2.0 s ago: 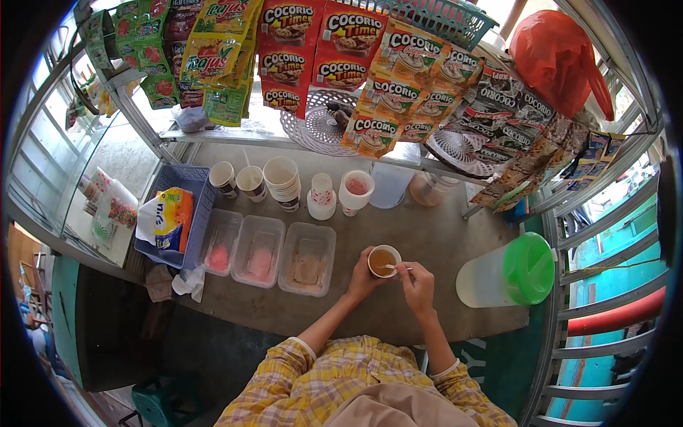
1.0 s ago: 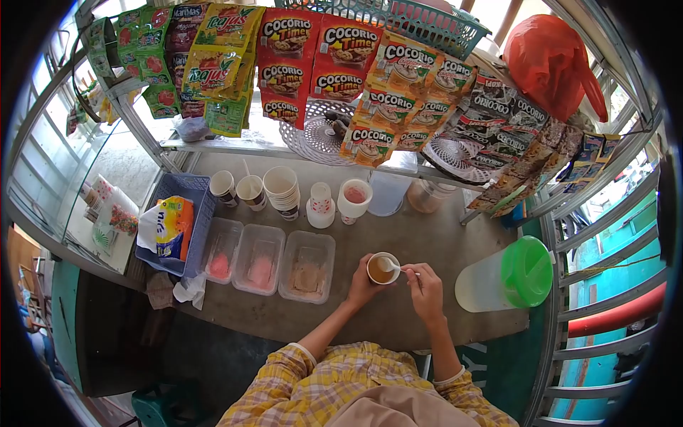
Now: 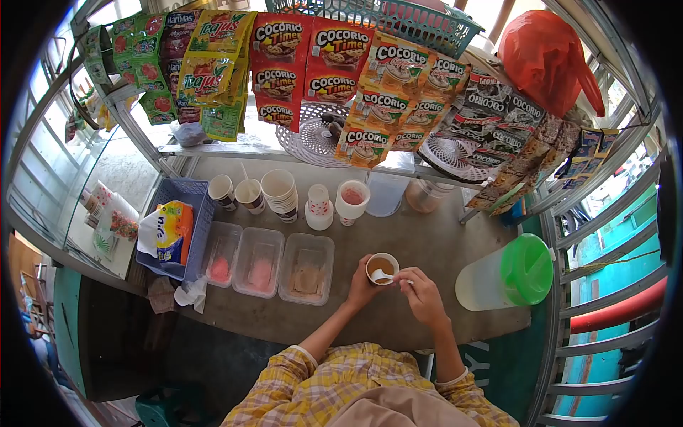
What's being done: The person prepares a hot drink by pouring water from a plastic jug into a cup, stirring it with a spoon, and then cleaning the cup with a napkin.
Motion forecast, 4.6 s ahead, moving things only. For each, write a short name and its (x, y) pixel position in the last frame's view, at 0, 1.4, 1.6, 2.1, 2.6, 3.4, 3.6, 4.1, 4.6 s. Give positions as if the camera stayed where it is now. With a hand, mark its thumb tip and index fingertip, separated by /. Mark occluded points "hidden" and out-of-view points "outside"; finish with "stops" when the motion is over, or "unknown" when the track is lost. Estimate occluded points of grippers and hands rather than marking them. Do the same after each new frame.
right hand: (403, 281)/(398, 279) (397, 285)/(392, 280) (396, 285)/(391, 281) (395, 282)/(391, 278) (401, 278)/(395, 273) (405, 272)/(399, 272) (410, 268)/(403, 267) (404, 274)/(401, 273) (409, 269)/(404, 266)

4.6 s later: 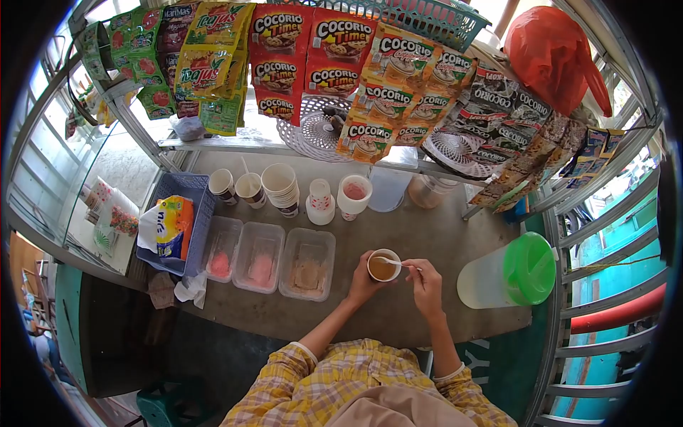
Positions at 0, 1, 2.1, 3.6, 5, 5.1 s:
paper cup of brown drink: (383, 266) (384, 266) (384, 266) (383, 266) (353, 235) (352, 235)
white plastic spoon: (396, 263) (397, 263) (399, 266) (369, 235) stops
left hand: (395, 280)/(375, 252) (395, 280)/(375, 251) (395, 280)/(375, 252) (391, 281)/(370, 252) (361, 249)/(334, 221) (362, 250)/(334, 221)
right hand: (411, 266)/(406, 263) (413, 268)/(408, 266) (412, 270)/(407, 269) (390, 285)/(408, 253) (340, 242)/(360, 223) (342, 241)/(361, 222)

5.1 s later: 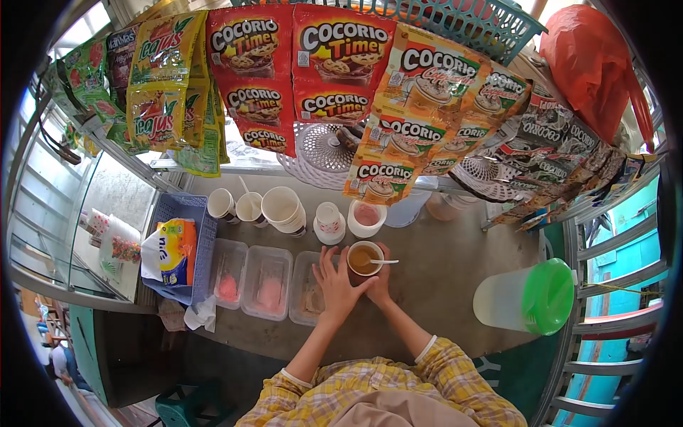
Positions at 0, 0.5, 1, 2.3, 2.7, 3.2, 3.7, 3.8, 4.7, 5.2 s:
white plastic spoon: (383, 262) (383, 262) (372, 276) (372, 290) (383, 274) (285, 338) (312, 364) (325, 375) (369, 416) (361, 410)
crumpled white napkin: (201, 315) (201, 315) (201, 315) (202, 317) (209, 334) (231, 347) (270, 367) (286, 372) (351, 407) (340, 409)
left hand: (375, 280)/(345, 249) (372, 280)/(345, 252) (361, 306)/(336, 285) (209, 317)/(201, 317) (214, 337)/(210, 333) (229, 347)/(232, 334) (271, 366)/(283, 356) (283, 372)/(295, 363) (349, 400)/(355, 390) (341, 404)/(344, 392)
right hand: (353, 268)/(374, 245) (375, 277)/(387, 255) (383, 294)/(379, 286) (376, 315)/(374, 305) (394, 307)/(392, 293) (307, 372)/(299, 357) (327, 396)/(320, 382) (335, 402)/(329, 388) outside/(373, 423) outside/(366, 417)

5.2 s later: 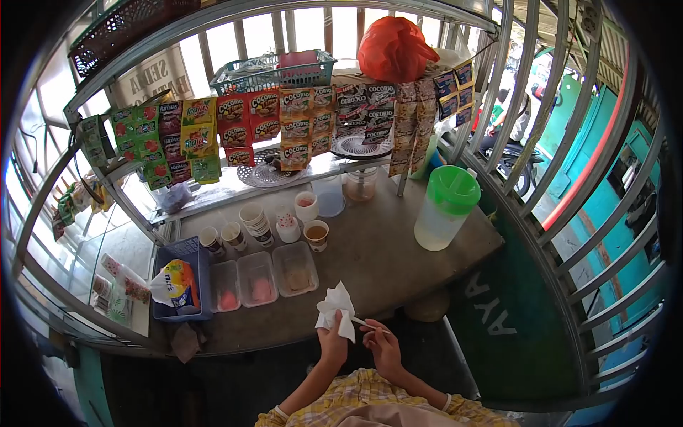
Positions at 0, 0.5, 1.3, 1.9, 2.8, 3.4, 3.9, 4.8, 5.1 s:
white plastic spoon: (361, 322) (331, 318) (307, 318) (326, 320) (323, 313) (352, 326) (404, 340) (441, 349) (425, 353)
crumpled white napkin: (336, 310) (310, 304) (290, 294) (308, 302) (309, 301) (329, 308) (364, 320) (413, 351) (399, 351)
left hand: (337, 312)/(337, 306) (312, 308)/(314, 304) (288, 301)/(298, 301) (305, 307)/(310, 305) (305, 304)/(311, 303) (326, 312)/(332, 309) (366, 325)/(368, 320) (412, 357)/(407, 353) (394, 353)/(393, 350)
right hand: (379, 328)/(366, 322) (344, 322)/(333, 315) (314, 321)/(307, 313) (338, 323)/(329, 319) (344, 321)/(334, 319) (375, 335)/(364, 333) (433, 341)/(418, 343) (461, 332)/(452, 341) (442, 336)/(435, 347)

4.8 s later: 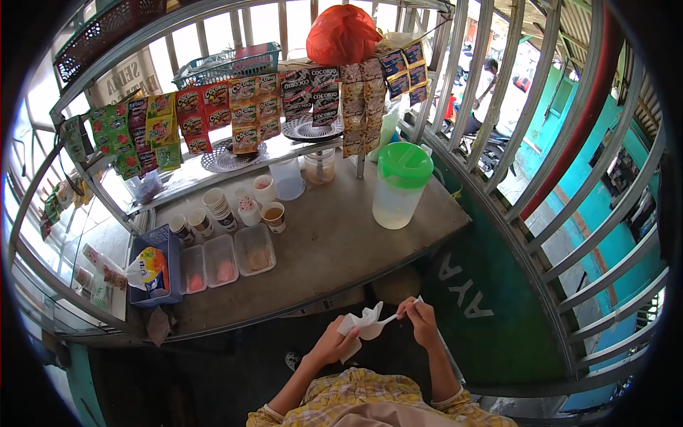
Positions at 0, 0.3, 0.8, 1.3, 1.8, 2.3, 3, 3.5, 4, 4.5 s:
white plastic spoon: (386, 321) (368, 325) (317, 309) (285, 299) (287, 297) (318, 311) (341, 315) (336, 308) (287, 294) (221, 283)
crumpled white napkin: (361, 325) (345, 324) (289, 308) (278, 310) (277, 309) (308, 325) (331, 336) (327, 334) (286, 316) (242, 301)
left hand: (359, 330)/(356, 327) (339, 325)/(341, 323) (278, 305)/(289, 305) (269, 304)/(276, 306) (272, 303)/(276, 303) (306, 319)/(293, 324) (326, 327)/(319, 328) (326, 323)/(328, 326) (281, 306)/(281, 309) (237, 292)/(238, 298)
right hand: (407, 304)/(400, 314) (385, 307)/(380, 319) (336, 296)/(333, 307) (294, 288)/(291, 298) (291, 291)/(289, 300) (331, 297)/(323, 308) (357, 298)/(351, 308) (346, 293)/(339, 302) (296, 280)/(298, 289) (227, 279)/(234, 284)

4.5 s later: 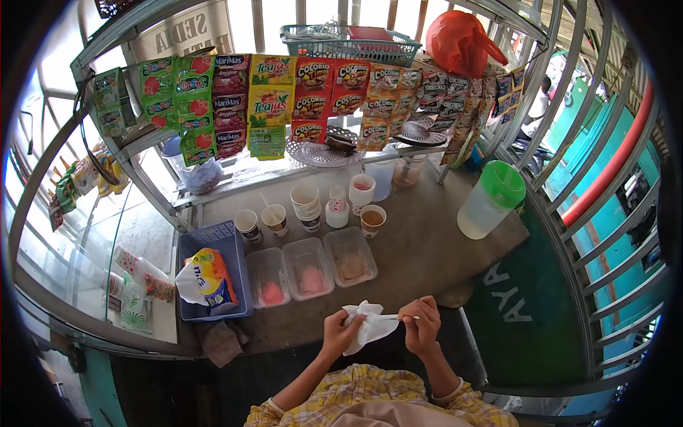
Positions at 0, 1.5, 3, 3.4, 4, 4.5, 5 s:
white plastic spoon: (386, 317) (367, 247) (339, 316) (345, 318) (338, 314) (338, 318) (340, 322)
crumpled white napkin: (367, 323) (320, 285) (312, 310) (324, 313) (313, 306) (310, 309) (309, 313)
left hand: (363, 315)/(359, 320) (309, 282)/(317, 279) (305, 303)/(310, 301) (314, 303)/(319, 300) (306, 300)/(309, 298) (304, 303)/(305, 301) (303, 306)/(303, 304)
right hand: (401, 314)/(402, 317) (400, 255)/(387, 256) (362, 325)/(353, 322) (357, 324)/(348, 320) (358, 326)/(348, 320) (358, 331)/(350, 324) (360, 335)/(351, 329)

